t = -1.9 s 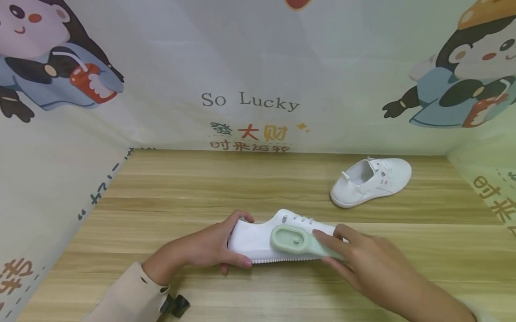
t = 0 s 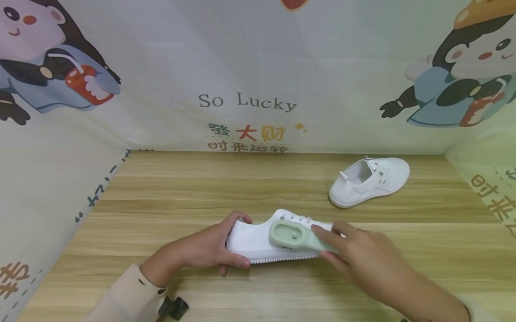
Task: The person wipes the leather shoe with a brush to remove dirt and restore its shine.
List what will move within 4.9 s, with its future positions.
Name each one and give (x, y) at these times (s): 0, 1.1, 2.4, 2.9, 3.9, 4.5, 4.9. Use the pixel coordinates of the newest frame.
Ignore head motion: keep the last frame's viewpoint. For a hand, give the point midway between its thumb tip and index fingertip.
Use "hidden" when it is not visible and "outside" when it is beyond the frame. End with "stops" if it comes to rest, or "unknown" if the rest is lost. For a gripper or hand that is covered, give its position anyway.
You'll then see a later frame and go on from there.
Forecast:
pale green shoe brush: (305, 238) (285, 241) (323, 238) (350, 242) (292, 246) (268, 242) (278, 243)
right hand: (306, 237) (286, 240) (322, 237) (350, 242) (296, 244) (272, 240) (281, 241)

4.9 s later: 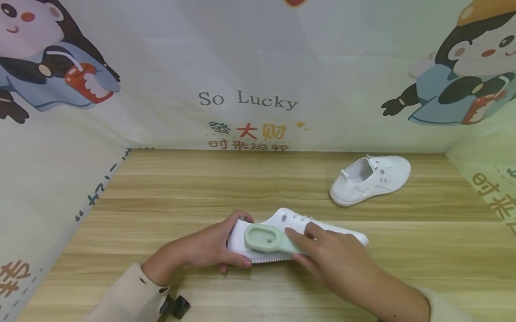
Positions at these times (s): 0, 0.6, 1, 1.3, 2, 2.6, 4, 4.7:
pale green shoe brush: (279, 241) (338, 237) (368, 239) (357, 241) (289, 242) (267, 241) (325, 243) (275, 241)
right hand: (282, 239) (334, 237) (366, 240) (357, 241) (292, 241) (271, 240) (327, 241) (278, 238)

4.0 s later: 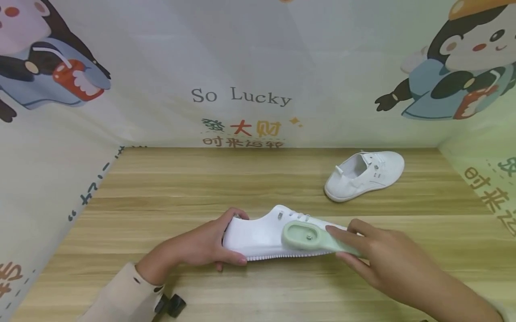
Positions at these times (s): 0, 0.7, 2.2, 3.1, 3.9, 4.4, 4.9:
white lace-up shoe: (285, 235) (287, 231) (275, 225) (278, 236) (278, 244) stops
pale green shoe brush: (319, 239) (269, 238) (330, 217) (343, 225) (337, 243) (350, 236) (336, 241)
left hand: (243, 233) (243, 234) (232, 219) (235, 227) (235, 242) stops
right hand: (321, 237) (273, 235) (330, 218) (339, 226) (332, 242) (344, 238) (329, 240)

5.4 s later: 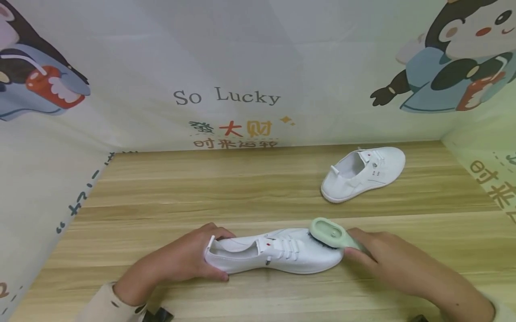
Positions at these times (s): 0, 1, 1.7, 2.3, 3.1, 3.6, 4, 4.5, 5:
pale green shoe brush: (339, 237) (328, 239) (347, 248) (325, 244) (348, 246) (326, 244) (337, 235) (346, 246) (327, 243)
right hand: (329, 238) (322, 236) (337, 245) (319, 239) (340, 246) (321, 239) (330, 236) (339, 250) (321, 241)

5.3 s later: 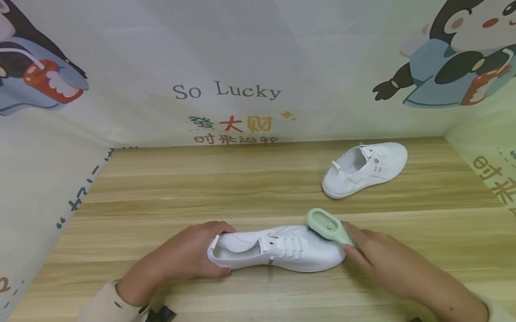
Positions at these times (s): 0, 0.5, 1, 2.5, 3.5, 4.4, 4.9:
white lace-up shoe: (276, 248) (280, 233) (282, 233) (287, 249) (285, 252) stops
pale green shoe brush: (335, 230) (344, 214) (343, 215) (348, 227) (289, 240) (327, 243) (318, 245)
left hand: (229, 246) (231, 230) (230, 230) (232, 225) stops
right hand: (330, 228) (336, 214) (339, 215) (344, 226) (283, 232) (320, 239) (321, 241)

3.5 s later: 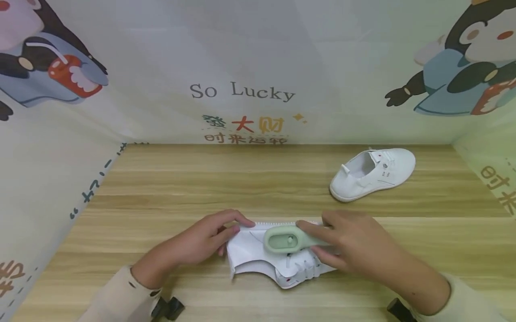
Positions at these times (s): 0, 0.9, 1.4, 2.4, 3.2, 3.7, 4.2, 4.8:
pale green shoe brush: (299, 239) (336, 244) (328, 245) (269, 251) (331, 246) (297, 246) (265, 249) (294, 249)
right hand: (293, 231) (329, 239) (331, 241) (278, 243) (334, 244) (302, 240) (272, 238) (299, 243)

